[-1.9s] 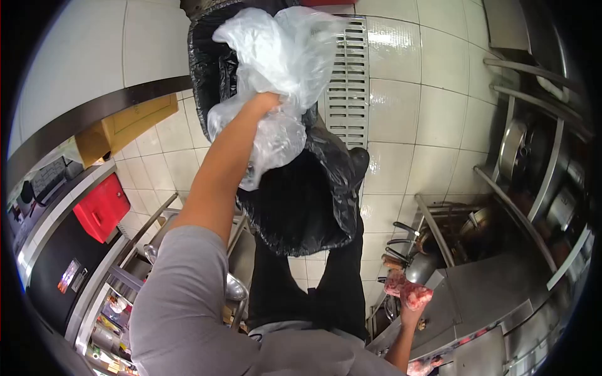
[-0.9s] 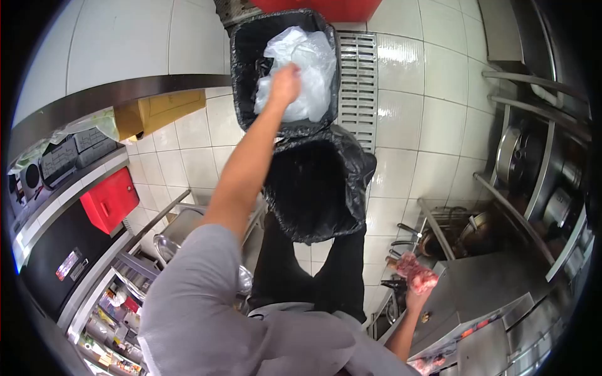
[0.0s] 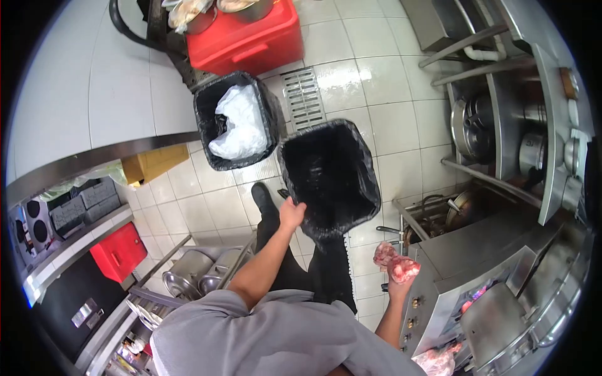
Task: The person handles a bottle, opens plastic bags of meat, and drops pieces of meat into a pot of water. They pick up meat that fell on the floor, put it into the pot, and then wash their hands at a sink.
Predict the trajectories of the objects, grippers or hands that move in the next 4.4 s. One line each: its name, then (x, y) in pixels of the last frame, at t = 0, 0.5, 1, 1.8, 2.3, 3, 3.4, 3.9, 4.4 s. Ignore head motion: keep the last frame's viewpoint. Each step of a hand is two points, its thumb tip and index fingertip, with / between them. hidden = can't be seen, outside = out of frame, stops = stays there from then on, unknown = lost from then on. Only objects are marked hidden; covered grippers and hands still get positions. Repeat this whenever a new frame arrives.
trash bin with black liner: (329, 178) (314, 107) (319, 96) stops
raw meaty bone: (395, 263) (392, 284) (383, 326) hidden (505, 333) hidden hidden hidden hidden
raw meaty bone: hidden hidden hidden (447, 349) (447, 349) (447, 349) (447, 349) (449, 342) outside
left hand: (302, 202)/(299, 197) (287, 130)/(277, 123) (370, 372)/outside unknown
right hand: (389, 263)/(401, 257) (387, 284)/(397, 282) (384, 337)/(403, 333) outside outside (446, 359)/(452, 354) (444, 356)/(454, 347) (442, 363)/(454, 357) (446, 359)/(451, 355)

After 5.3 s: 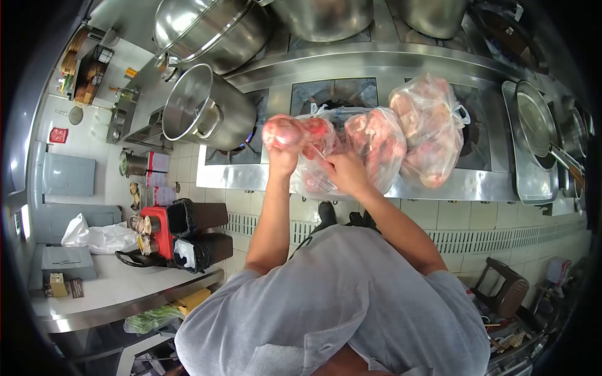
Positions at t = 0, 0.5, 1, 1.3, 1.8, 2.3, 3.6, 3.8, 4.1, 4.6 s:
raw meaty bone: (296, 133) (256, 117) (127, 113) (179, 91) (200, 99) (191, 115) stops
raw meaty bone: hidden (326, 143) (326, 143) (326, 143) (326, 143) hidden (314, 136) (320, 141) (322, 136) (316, 144)
clear plastic bag of bones: (356, 150) (349, 151) (340, 154) (341, 153) (341, 154) (348, 157) (331, 156) (340, 155) (341, 152) (348, 149)
left hand: (307, 134)/(297, 123) (224, 102)/(230, 100) (108, 101)/(105, 97) (182, 72)/(176, 67) (199, 86)/(188, 73) (294, 167)/(296, 151) (305, 130)/(304, 122) (310, 128)/(312, 129) (304, 123)/(311, 127) (294, 116)/(299, 114)
right hand: (324, 162)/(327, 163) (321, 181)/(326, 181) (331, 169)/(332, 156) (327, 159)/(329, 147) (324, 146)/(325, 139) (314, 139)/(322, 129) (321, 138)/(308, 106) (324, 145)/(318, 118) (311, 140)/(333, 121) (311, 147)/(332, 125)

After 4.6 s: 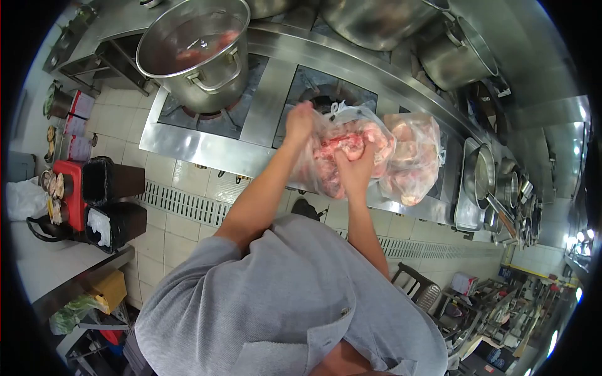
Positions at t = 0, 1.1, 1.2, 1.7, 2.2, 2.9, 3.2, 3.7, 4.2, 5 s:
raw meaty bone: (340, 146) (330, 181) (332, 178) (337, 173) (357, 161) (390, 170) (345, 188) (87, 273) (57, 211) (56, 184)
small clear plastic wrapper: (309, 127) (324, 145) (321, 144) (293, 147) (316, 144) (359, 169) (293, 273) (77, 288) (45, 262) (46, 236)
left hand: (306, 102)/(308, 102) (308, 151)/(301, 140) (308, 147)/(300, 137) (290, 139)/(280, 137) (316, 154)/(303, 148) (298, 172)/(294, 147) (274, 220)/(242, 163) (87, 259)/(83, 262) (54, 247)/(54, 253) (48, 239)/(51, 238)
right hand: (341, 149)/(365, 134) (323, 200)/(332, 168) (328, 196)/(337, 166) (343, 187)/(355, 162) (358, 172)/(378, 149) (419, 192)/(427, 160) (389, 207)/(393, 148) (89, 266)/(64, 230) (53, 227)/(56, 210) (52, 186)/(55, 187)

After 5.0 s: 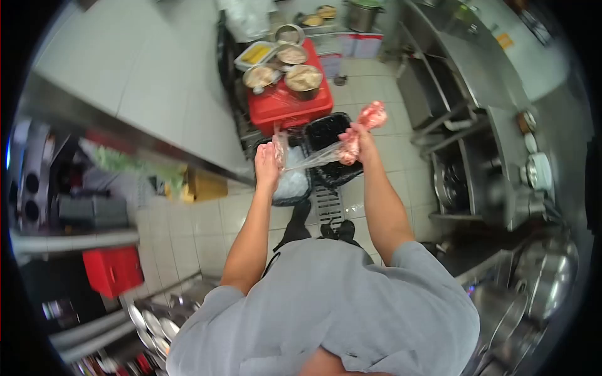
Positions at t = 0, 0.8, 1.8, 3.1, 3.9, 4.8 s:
raw meaty bone: (360, 133) (366, 136) (360, 150) (536, 329) (499, 336) hidden
small clear plastic wrapper: (287, 153) (323, 112) (322, 113) hidden (310, 205) hidden
left hand: (267, 136)/(271, 144) (349, 132)/(352, 136) (310, 81)/(312, 87) (321, 168)/(318, 169) (328, 243)/(325, 240) outside
right hand: (352, 120)/(349, 123) (363, 125)/(358, 127) (383, 158)/(376, 152) (537, 343)/(539, 336) (499, 341)/(500, 331) outside

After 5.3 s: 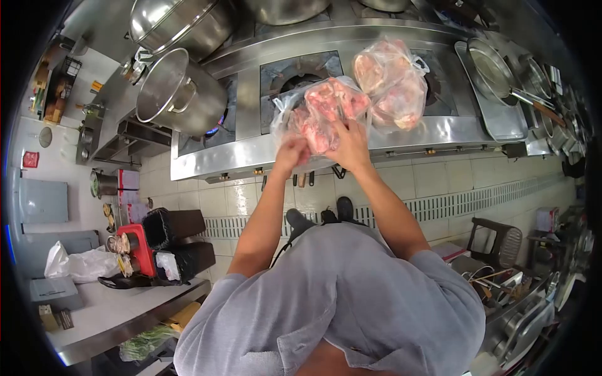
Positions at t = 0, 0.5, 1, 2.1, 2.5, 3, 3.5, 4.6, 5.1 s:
knotted plastic bag of meat: (391, 84) (391, 84) (391, 84) (387, 88) (393, 83) (408, 72) (405, 79) (398, 81) (392, 86)
left hand: (305, 137)/(308, 140) (305, 123)/(304, 123) (303, 115)/(299, 110) (317, 111)/(313, 103) (394, 78)/(395, 68) (428, 49)/(422, 56) (409, 60)/(402, 66) (369, 42)/(373, 34) (360, 60)/(356, 52)
right hand: (333, 146)/(336, 121) (333, 156)/(334, 134) (336, 134)/(340, 114) (415, 88)/(416, 82) (418, 79)/(418, 81) (421, 77)/(433, 70) (444, 84)/(449, 82) (441, 103)/(447, 102) (445, 132)/(444, 127)

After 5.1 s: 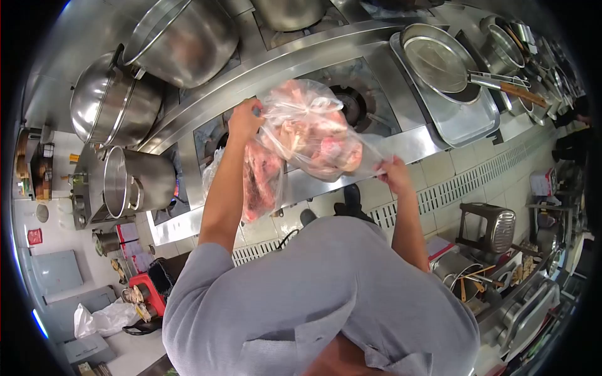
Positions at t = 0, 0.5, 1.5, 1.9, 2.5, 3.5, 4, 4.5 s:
knotted plastic bag of meat: (309, 129) (311, 132) (270, 161) (266, 140) (266, 140) (266, 140) hidden hidden
small clear bag of meat chunks: (315, 146) (320, 152) (233, 171) (237, 186) (249, 184) (299, 199) (300, 205) (300, 210)
left hand: (264, 116)/(259, 107) (308, 125)/(302, 118) (199, 148)/(203, 167) (206, 158)/(211, 170) (164, 145)/(173, 159) (296, 160)/(278, 139) unknown
right hand: (382, 162)/(380, 156) (343, 134)/(352, 130) (285, 128)/(286, 128) (237, 175)/(231, 153) (299, 135)/(298, 135) (294, 145)/(296, 133) unknown

